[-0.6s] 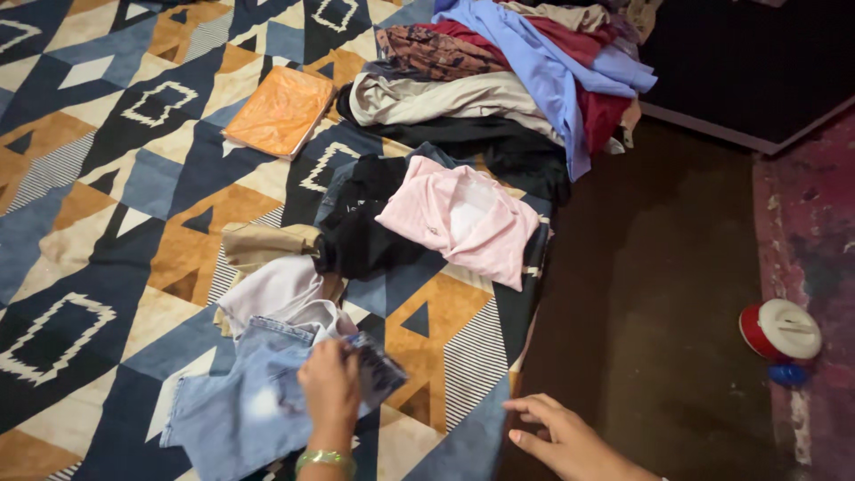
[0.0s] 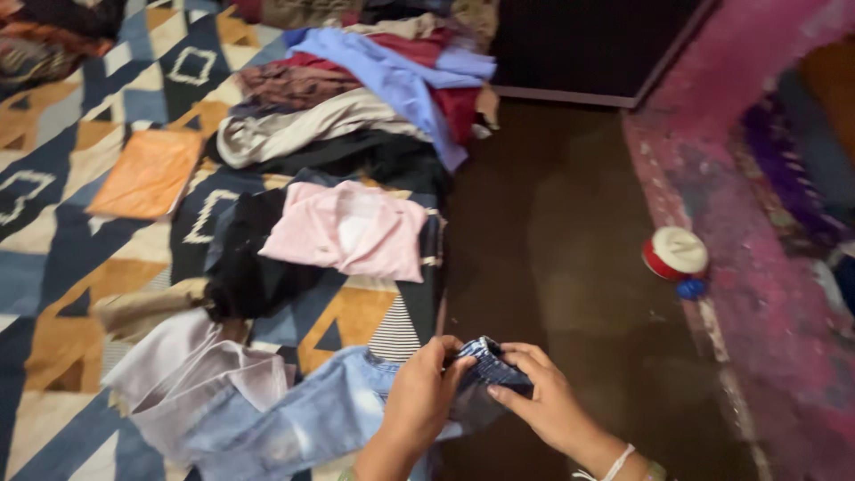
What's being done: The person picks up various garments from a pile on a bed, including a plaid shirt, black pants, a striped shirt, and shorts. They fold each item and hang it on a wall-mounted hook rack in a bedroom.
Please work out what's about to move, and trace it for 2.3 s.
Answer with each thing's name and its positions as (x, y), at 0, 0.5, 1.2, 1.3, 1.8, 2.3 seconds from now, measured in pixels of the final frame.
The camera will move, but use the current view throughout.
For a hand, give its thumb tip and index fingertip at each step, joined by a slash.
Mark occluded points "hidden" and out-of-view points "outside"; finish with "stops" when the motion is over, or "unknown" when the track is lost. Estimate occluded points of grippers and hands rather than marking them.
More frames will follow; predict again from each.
light blue denim jeans: (341, 408) outside outside outside hidden hidden
left hand: (470, 361)/(456, 348) (778, 448)/(757, 401) outside outside unknown
right hand: (495, 391)/(496, 356) outside/(845, 465) outside unknown

